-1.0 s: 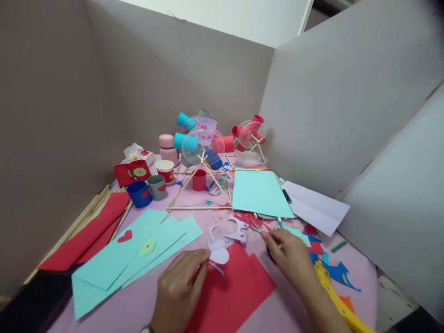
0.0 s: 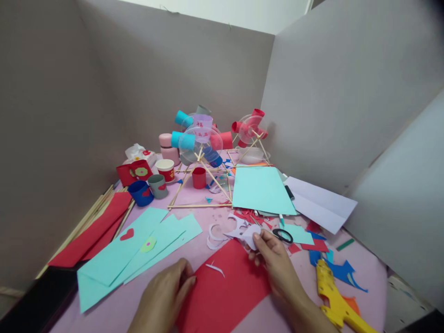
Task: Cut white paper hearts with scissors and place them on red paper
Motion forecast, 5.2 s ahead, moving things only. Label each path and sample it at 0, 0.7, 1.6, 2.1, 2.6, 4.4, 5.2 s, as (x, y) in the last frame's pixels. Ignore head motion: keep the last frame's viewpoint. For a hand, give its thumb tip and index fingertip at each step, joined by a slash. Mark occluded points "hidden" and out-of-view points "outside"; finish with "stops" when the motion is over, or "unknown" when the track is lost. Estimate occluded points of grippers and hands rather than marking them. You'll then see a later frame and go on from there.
white paper heart: (248, 237) (224, 288) (248, 242) (233, 259) (231, 280) (217, 290) (218, 293)
red paper envelope: (216, 289) (208, 309) (173, 256) (186, 259) (221, 278) (208, 303) (208, 303)
left hand: (194, 273)/(191, 287) (204, 271)/(208, 281) (180, 267)/(186, 259) (200, 281)/(202, 272) (200, 263)/(218, 270) unknown
right hand: (254, 233)/(254, 244) (229, 278)/(233, 288) (249, 238)/(251, 244) (234, 255)/(232, 259) (230, 272)/(231, 281) (233, 295)/(221, 284) (239, 298)/(225, 286)

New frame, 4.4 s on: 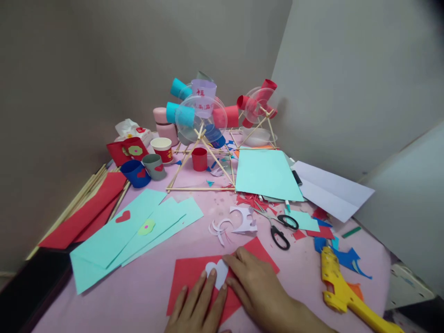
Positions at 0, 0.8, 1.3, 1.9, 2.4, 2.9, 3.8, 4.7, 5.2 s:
white paper heart: (217, 273) (218, 275) (219, 275) (219, 276) (220, 274) (219, 274) (219, 253) (219, 258) (217, 257)
red paper envelope: (207, 287) (207, 287) (207, 287) (222, 286) (223, 283) (222, 281) (228, 254) (227, 256) (223, 256)

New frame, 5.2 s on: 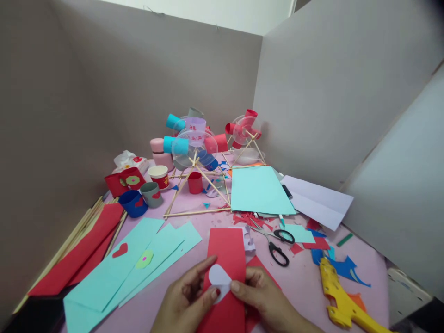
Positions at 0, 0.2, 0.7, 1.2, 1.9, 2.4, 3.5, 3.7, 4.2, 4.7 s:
white paper heart: (219, 281) (218, 278) (210, 272) (205, 269) (204, 273) (228, 283) (219, 291) (207, 278) (223, 288) (227, 283)
red paper envelope: (225, 279) (225, 278) (220, 278) (217, 291) (221, 301) (222, 293) stops
left hand: (220, 284)/(217, 257) (220, 284)/(217, 262) (213, 271)/(211, 275) (212, 270)/(207, 274) (209, 268)/(202, 286) (225, 286)/(223, 293) (230, 291)/(224, 306) (215, 275)/(210, 291) (214, 270)/(218, 281) (228, 285)/(224, 300)
right hand: (232, 287)/(223, 292) (232, 289)/(220, 290) (232, 283)/(227, 297) (232, 290)/(224, 284) (250, 266)/(262, 276) (233, 284)/(235, 303) (228, 306)/(233, 320) (229, 298)/(234, 314) (230, 294)/(234, 314) (229, 297)/(233, 308)

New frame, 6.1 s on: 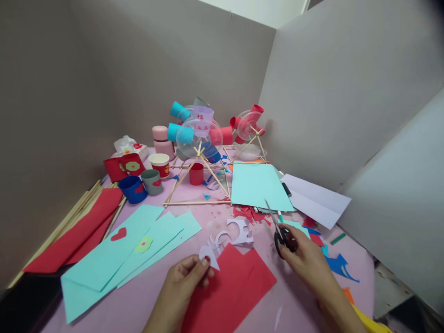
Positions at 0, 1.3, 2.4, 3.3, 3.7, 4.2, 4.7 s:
black-handled scissors: (280, 234) (243, 254) (238, 261) (237, 260) (242, 254) (244, 256) (239, 260)
white paper heart: (209, 257) (218, 267) (226, 281) (222, 276) (226, 270) (229, 272) (226, 276)
left hand: (212, 257)/(214, 278) (213, 271)/(217, 272) (227, 290)/(228, 267) (222, 268)/(219, 275) (218, 274)/(222, 280) (228, 278)/(225, 295) (231, 282)/(228, 297)
right hand: (280, 243)/(276, 227) (229, 266)/(236, 249) (233, 287)/(228, 263) (226, 284)/(230, 257) (233, 261)/(233, 252) (232, 276)/(235, 252) (230, 279)/(230, 257)

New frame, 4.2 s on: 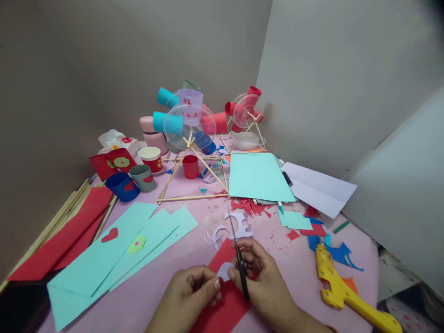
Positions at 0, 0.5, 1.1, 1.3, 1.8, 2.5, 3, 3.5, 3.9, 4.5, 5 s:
black-handled scissors: (239, 259) (235, 265) (227, 283) (225, 283) (225, 282) (225, 279) (228, 279) (229, 279) (228, 282) stops
white paper heart: (225, 272) (223, 277) (205, 267) (205, 267) (205, 266) (206, 265) (205, 262) (203, 258) (198, 257) (200, 265) (198, 262)
left hand: (224, 278)/(222, 296) (227, 283)/(224, 298) (215, 270)/(209, 284) (214, 271)/(212, 281) unknown
right hand: (229, 276)/(231, 251) (226, 278)/(226, 256) (216, 320)/(215, 286) (213, 320)/(213, 292) (213, 319)/(215, 290) (216, 319)/(215, 289) (215, 322)/(218, 289) (214, 324)/(220, 295) (211, 326)/(220, 299) (213, 326)/(219, 297) (216, 331)/(219, 302)

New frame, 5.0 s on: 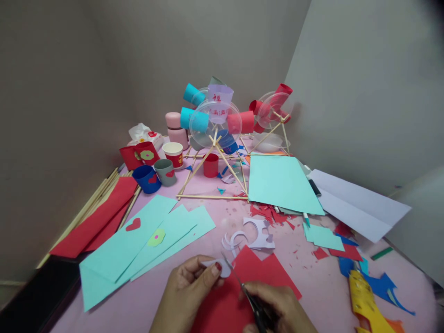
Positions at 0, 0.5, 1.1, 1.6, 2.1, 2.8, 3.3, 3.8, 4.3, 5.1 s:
white paper heart: (220, 267) (218, 269) (219, 268) (220, 272) (220, 271) (222, 276) stops
left hand: (224, 264)/(222, 274) (223, 263)/(221, 280) (221, 261)/(219, 275) (221, 263)/(221, 282) (219, 263)/(220, 278) (223, 264)/(223, 283) (223, 265)/(224, 285) (223, 266)/(224, 288) (225, 265)/(226, 287) (224, 264)/(223, 283)
right hand: outside/(237, 312) outside/(237, 313) outside/(239, 316) outside/(236, 312) outside/(237, 315) outside/(236, 313) outside/(236, 313) outside/(238, 315) outside/(239, 318) (242, 310)/(242, 293)

